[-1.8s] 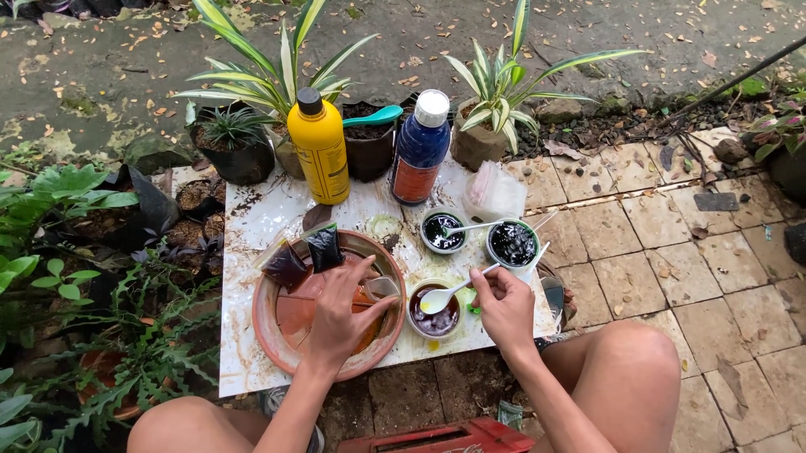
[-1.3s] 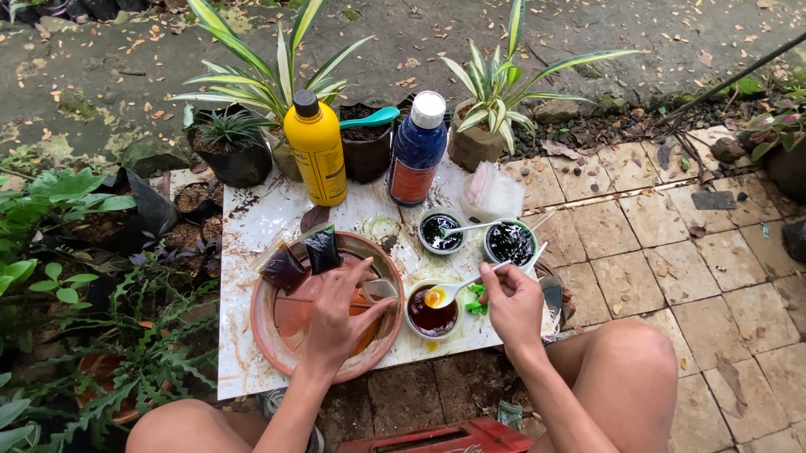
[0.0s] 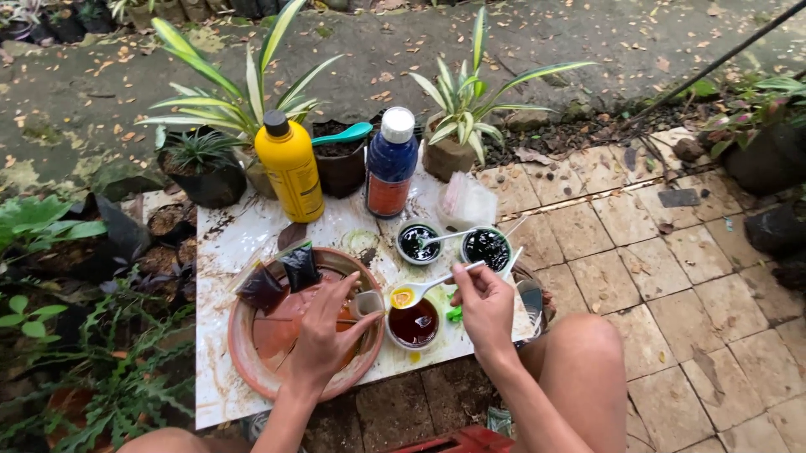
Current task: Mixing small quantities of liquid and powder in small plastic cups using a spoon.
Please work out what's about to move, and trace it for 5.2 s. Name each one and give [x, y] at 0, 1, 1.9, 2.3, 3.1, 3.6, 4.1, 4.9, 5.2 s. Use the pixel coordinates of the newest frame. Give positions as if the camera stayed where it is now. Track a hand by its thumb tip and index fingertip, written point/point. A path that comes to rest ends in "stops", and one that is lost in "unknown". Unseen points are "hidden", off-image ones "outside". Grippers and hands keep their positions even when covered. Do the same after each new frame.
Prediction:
white plastic spoon: [426, 287] [409, 286] [428, 286] [416, 297] [426, 302] [429, 306] [438, 297] [415, 284] [394, 287]
right hand: [455, 268]/[449, 277] [442, 268]/[436, 280] [455, 273]/[453, 274] [439, 279]/[437, 285] [446, 281]/[442, 288] [442, 288]/[439, 293] [460, 275]/[456, 282] [446, 270]/[443, 277] [419, 286]/[415, 285]

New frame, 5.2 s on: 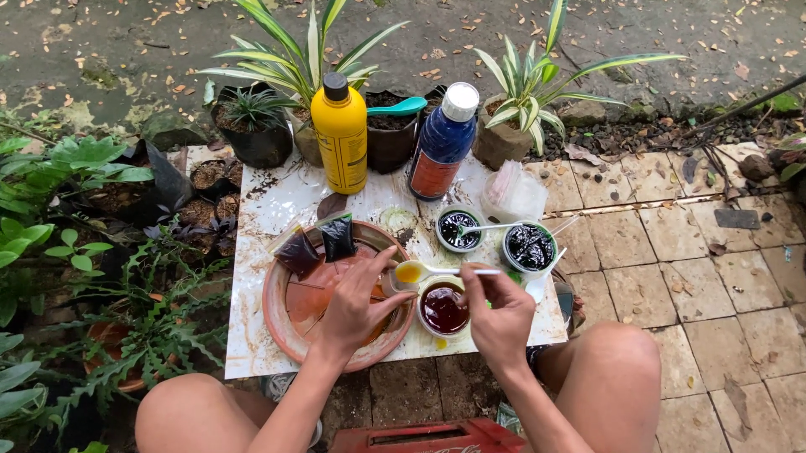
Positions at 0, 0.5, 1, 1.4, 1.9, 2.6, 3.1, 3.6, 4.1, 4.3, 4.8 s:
white plastic spoon: [436, 271] [447, 266] [479, 270] [476, 276] [467, 283] stops
small clear plastic pouch: [399, 283] [398, 281] [388, 273] [388, 268] [391, 271] [392, 277] stops
left hand: [413, 296]/[397, 248] [409, 295]/[392, 248] [400, 284]/[379, 244] [396, 281]/[379, 243] [387, 278]/[386, 248] [404, 288]/[387, 248] [409, 294]/[393, 249] [408, 292]/[393, 251] [407, 296]/[388, 250] [408, 295]/[390, 250] [404, 289]/[392, 252]
right hand: [462, 273]/[457, 271] [481, 272]/[475, 267] [512, 261]/[509, 263] [501, 263]/[500, 266] [491, 267]/[488, 271] [485, 272]/[481, 279] [475, 276]/[471, 283] [473, 276]/[472, 281] [469, 274]/[469, 290] [470, 274]/[468, 289] [477, 275]/[475, 279]

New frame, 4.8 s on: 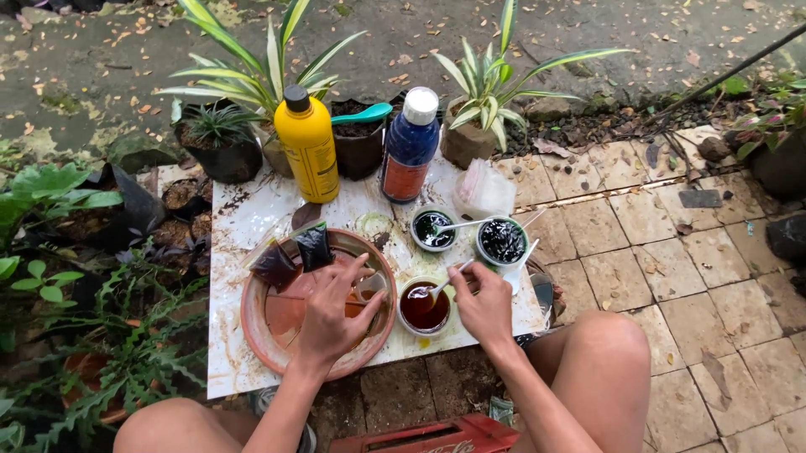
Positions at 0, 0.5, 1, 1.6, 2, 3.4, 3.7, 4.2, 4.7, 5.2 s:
white plastic spoon: [442, 286] [451, 279] [440, 270] [404, 289] [401, 293] [447, 286] [441, 289] [443, 290] [451, 284] [447, 275]
left hand: [382, 293]/[367, 257] [386, 295]/[369, 257] [391, 298]/[377, 255] [395, 300]/[371, 249] [392, 300]/[370, 256] [379, 294]/[365, 262] [375, 296]/[370, 274] [372, 293]/[371, 274] [377, 301]/[375, 278] [383, 303]/[380, 278]
right hand: [454, 272]/[452, 276] [478, 259]/[474, 263] [472, 257]/[467, 261] [412, 292]/[407, 291] [410, 293]/[403, 291] [469, 268]/[466, 272] [461, 271]/[457, 279] [456, 276]/[454, 283] [479, 264]/[474, 271] [480, 259]/[474, 267]

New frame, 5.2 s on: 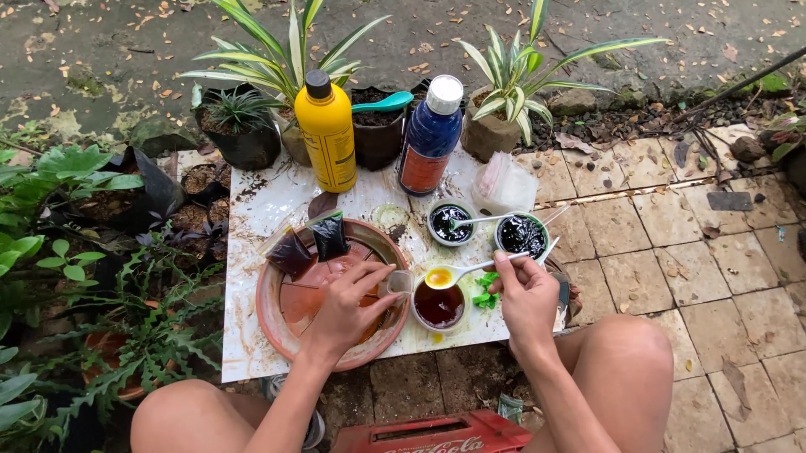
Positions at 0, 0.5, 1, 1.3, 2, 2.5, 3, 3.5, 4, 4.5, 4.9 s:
white plastic spoon: [463, 271] [431, 273] [443, 266] [466, 262] [470, 267] [455, 288] [461, 285] [462, 284] [461, 285] [448, 290] [456, 282]
right hand: [499, 256]/[492, 263] [451, 272]/[448, 272] [475, 265]/[467, 259] [500, 255]/[494, 256] [501, 256]/[497, 261] [475, 270]/[471, 275] [477, 272]/[475, 274] [484, 268]/[478, 270] [470, 272]/[468, 276] [454, 279]/[451, 282] [465, 271]/[463, 276]

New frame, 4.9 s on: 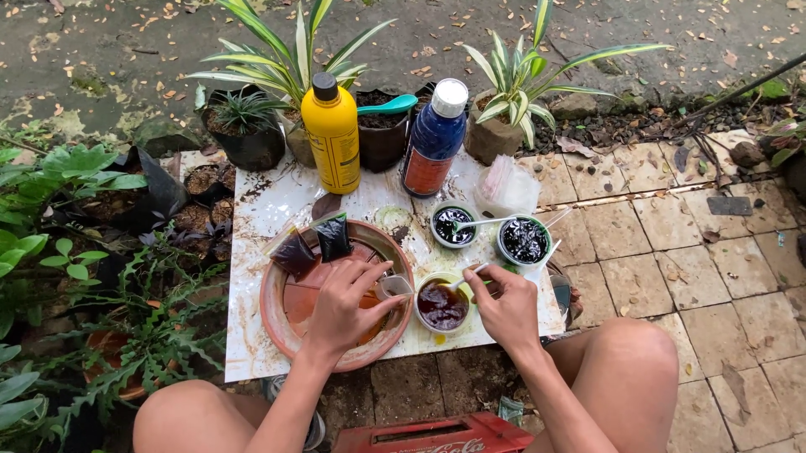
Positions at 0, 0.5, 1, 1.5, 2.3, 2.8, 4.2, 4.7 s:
white plastic spoon: [458, 283] [468, 286] [466, 272] [432, 274] [457, 293] [456, 282] [476, 274] [454, 266]
left hand: [403, 298]/[391, 269] [403, 298]/[391, 268] [404, 299]/[389, 254] [404, 296]/[379, 242] stops
right hand: [468, 272]/[466, 277] [486, 270]/[482, 275] [498, 257]/[492, 263] [456, 273]/[450, 270] [474, 280]/[471, 282] [464, 275]/[462, 279] [506, 257]/[498, 266] [490, 258]/[482, 264]

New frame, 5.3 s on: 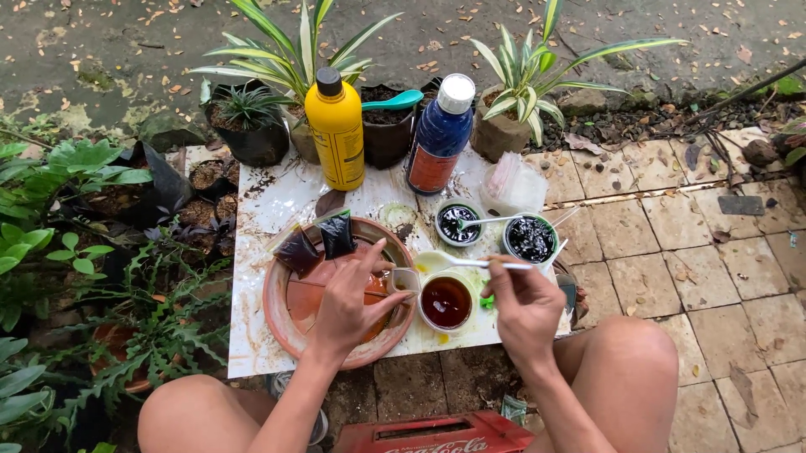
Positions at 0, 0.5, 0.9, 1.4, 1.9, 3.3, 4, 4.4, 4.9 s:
white plastic spoon: [458, 262] [472, 278] [460, 288] [466, 286] [479, 274] [471, 280] [467, 285] [460, 289] [480, 275]
right hand: [494, 267]/[487, 261] [495, 266]/[493, 268] [478, 275]/[474, 277] [483, 272]/[480, 276] [512, 258]/[503, 265] [497, 267]/[491, 270] [480, 277]/[477, 282] [475, 279]/[471, 282] [511, 258]/[505, 264]

